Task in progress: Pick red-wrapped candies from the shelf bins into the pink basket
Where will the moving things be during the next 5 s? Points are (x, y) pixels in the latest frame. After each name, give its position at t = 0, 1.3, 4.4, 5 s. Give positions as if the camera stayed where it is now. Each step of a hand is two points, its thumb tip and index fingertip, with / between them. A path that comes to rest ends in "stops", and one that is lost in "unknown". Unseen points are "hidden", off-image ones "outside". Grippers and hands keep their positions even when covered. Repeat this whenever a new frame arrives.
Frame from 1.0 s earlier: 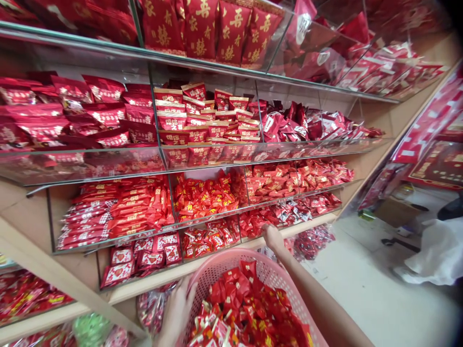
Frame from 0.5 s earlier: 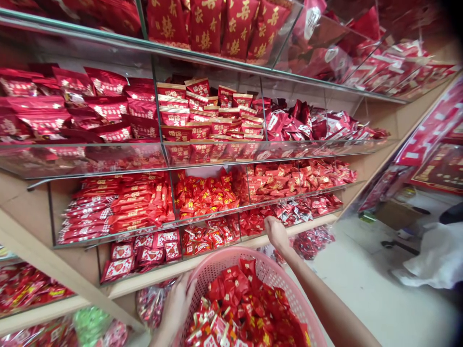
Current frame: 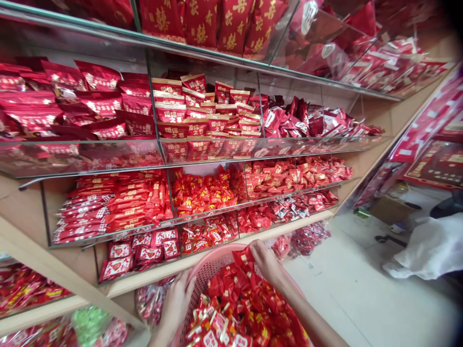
pink plastic basket with red candies: (245, 302) (244, 298) (244, 280) (244, 282)
right hand: (253, 247)/(250, 250) (251, 226)/(249, 227) unknown

